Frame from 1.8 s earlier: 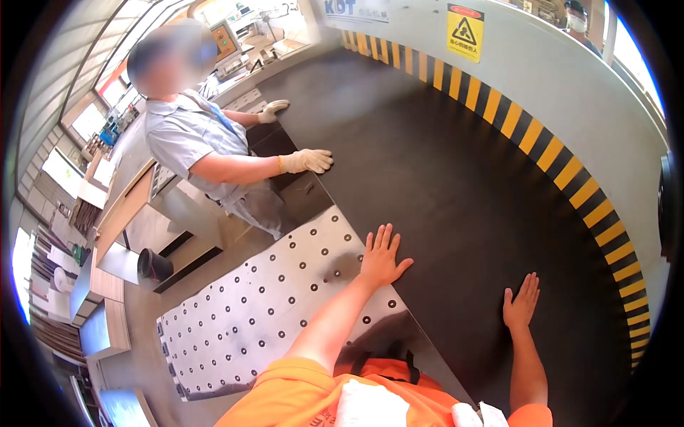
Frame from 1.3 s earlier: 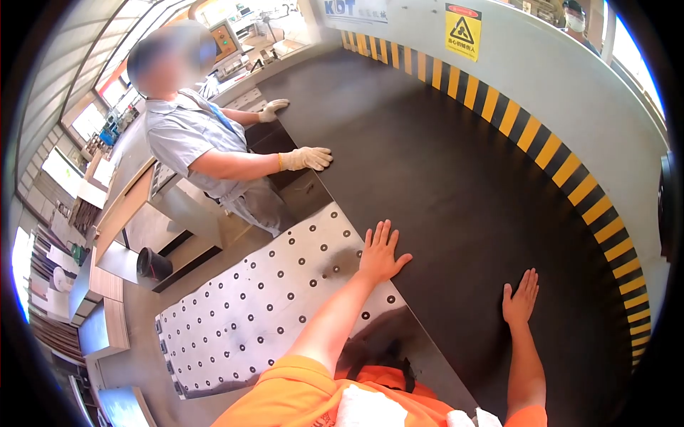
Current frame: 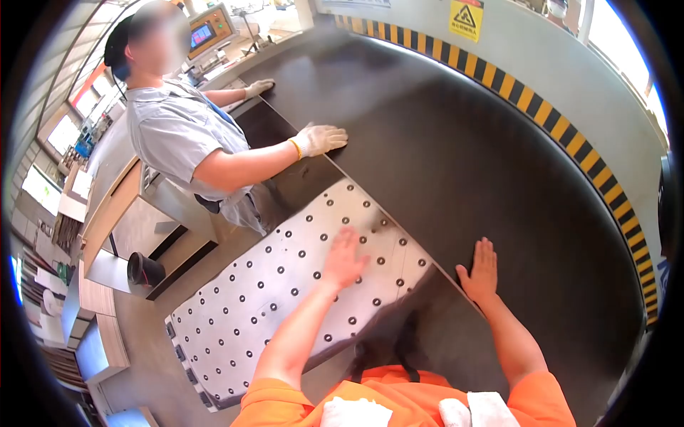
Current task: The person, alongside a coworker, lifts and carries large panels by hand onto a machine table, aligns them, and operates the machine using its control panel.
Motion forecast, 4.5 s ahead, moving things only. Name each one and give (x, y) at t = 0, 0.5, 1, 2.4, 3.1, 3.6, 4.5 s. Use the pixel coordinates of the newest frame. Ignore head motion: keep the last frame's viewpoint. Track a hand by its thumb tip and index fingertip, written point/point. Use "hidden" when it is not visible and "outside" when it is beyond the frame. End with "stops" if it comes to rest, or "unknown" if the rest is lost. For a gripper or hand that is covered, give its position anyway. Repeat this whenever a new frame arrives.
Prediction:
large black panel: (470, 165) (434, 175) (468, 153) (526, 114) (537, 116) (536, 112) (533, 58)
left hand: (365, 255)/(353, 231) (320, 265)/(305, 248) (321, 264)/(307, 248) (326, 258)/(308, 241) (437, 222)/(416, 200) (436, 221)/(417, 199) (442, 215)/(416, 198)
right hand: (466, 266)/(486, 242) (459, 251)/(477, 230) (481, 224)/(507, 207) (531, 150)/(544, 142) (536, 139)/(548, 133) (536, 137)/(548, 131) (529, 130)/(523, 130)

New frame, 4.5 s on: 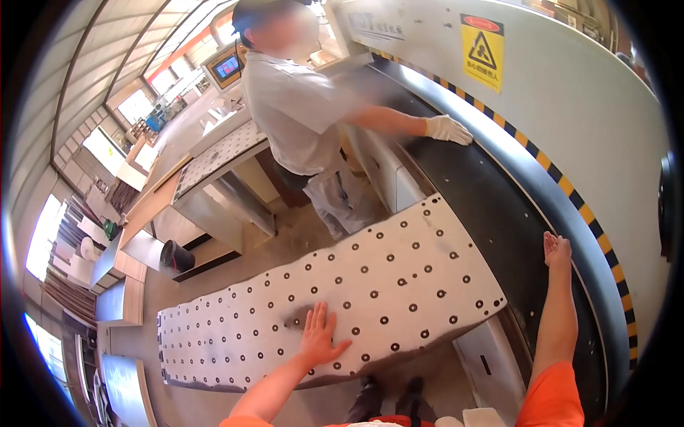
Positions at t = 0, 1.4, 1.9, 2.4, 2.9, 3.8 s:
large black panel: (529, 176) (485, 146) (495, 153) (484, 145) (486, 149) (495, 166)
right hand: (559, 234)/(551, 232) (572, 227)/(566, 225) (571, 227)/(564, 225) (569, 218)/(559, 217) (560, 218)/(555, 218) (490, 257)/(489, 250)

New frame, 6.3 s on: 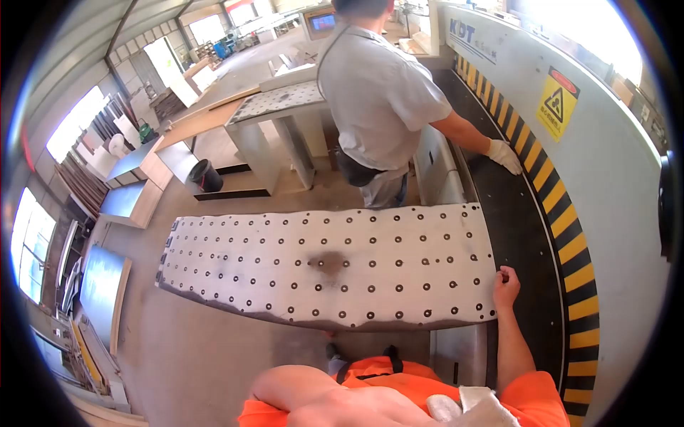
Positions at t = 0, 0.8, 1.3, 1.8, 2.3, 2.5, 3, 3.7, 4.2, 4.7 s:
left hand: outside (320, 407)/(316, 404) (329, 380)/(327, 375) (335, 367)/(330, 361) (340, 368)/(337, 362) (334, 368)/(335, 362) (339, 370)/(336, 363) (341, 370)/(336, 365) (337, 369)/(332, 370) (325, 375)/(321, 375)
right hand: (502, 273)/(502, 268) (500, 273)/(502, 268) (501, 273)/(503, 268) (501, 273)/(503, 268) (501, 273)/(503, 268) (502, 273)/(503, 268) (502, 273)/(504, 268) (502, 274)/(503, 268) (503, 274)/(505, 270) (482, 295)/(483, 291)

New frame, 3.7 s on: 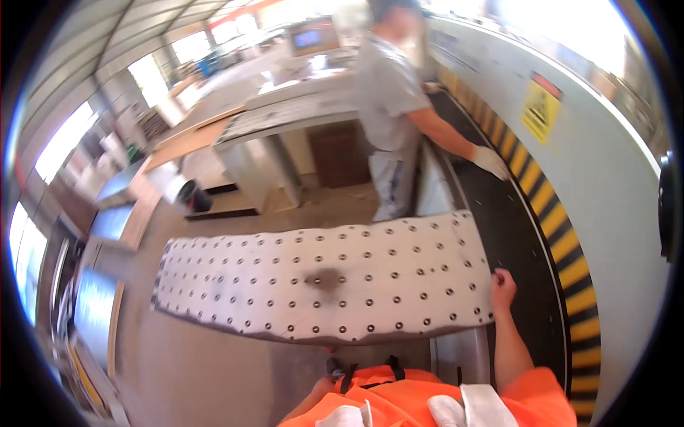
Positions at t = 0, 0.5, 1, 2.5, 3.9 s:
left hand: (345, 384)/(339, 379) (341, 383)/(336, 384) (330, 389)/(325, 390) (272, 408)/(273, 402) (268, 413)/(271, 408)
right hand: (496, 277)/(497, 271) (498, 277)/(499, 273) (479, 299)/(479, 295) outside outside

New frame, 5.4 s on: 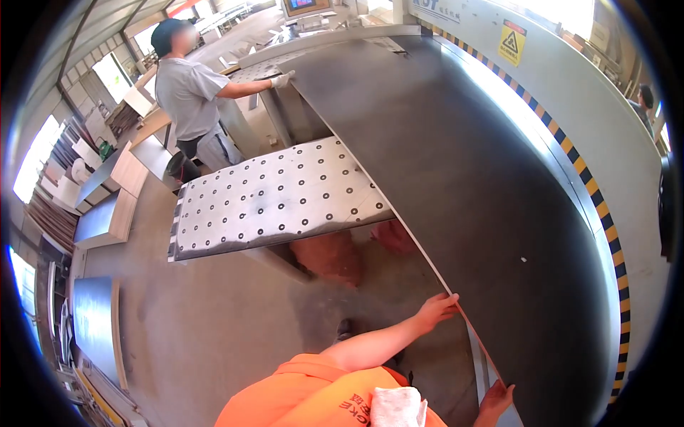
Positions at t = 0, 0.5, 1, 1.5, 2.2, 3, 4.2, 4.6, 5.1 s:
large black panel: (470, 181) (441, 177) (389, 195) (311, 164) (296, 121) (296, 101) (207, 105) stops
left hand: (456, 294)/(456, 299) (432, 309)/(431, 315) (360, 309)/(362, 317) (300, 254)/(297, 273) (308, 163)/(308, 173) (299, 121)/(301, 125) (135, 311)/(139, 311) (71, 222)/(75, 212) (79, 172)/(80, 162)
right hand: (519, 384)/(511, 380) (511, 413)/(497, 418) (488, 388)/(472, 399) (453, 332)/(440, 349) (447, 178)/(444, 188) (402, 90)/(402, 96) (189, 207)/(186, 196) (186, 204)/(186, 194) (190, 205)/(194, 197)

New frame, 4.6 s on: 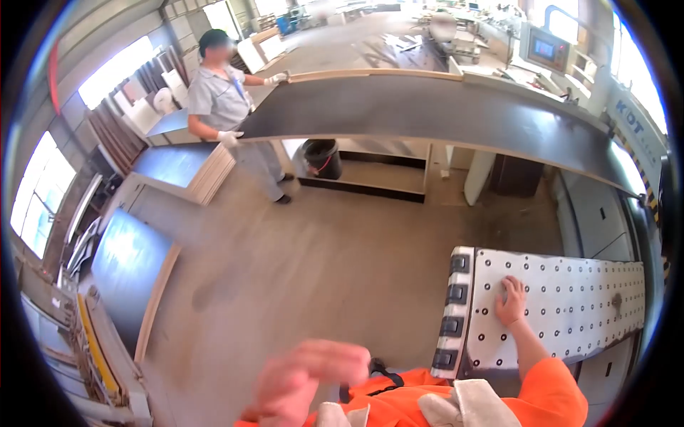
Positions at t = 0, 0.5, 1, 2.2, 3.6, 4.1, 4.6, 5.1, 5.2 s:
large black panel: (438, 110) (438, 110) (438, 110) (553, 158) (562, 143) (557, 143) (554, 141) (524, 138) (522, 137)
left hand: (275, 406)/(310, 369) (250, 118)/(277, 86) (476, 102)/(479, 93) (554, 127)/(551, 120) (566, 69)/(564, 63) (554, 56)/(551, 52) (558, 98)/(559, 96) (526, 150)/(521, 160) (527, 147)/(522, 157)
right hand: (500, 299)/(503, 283) (491, 295)/(504, 288) (511, 276)/(523, 276) (613, 185)/(610, 192) (618, 171)/(614, 176) stops

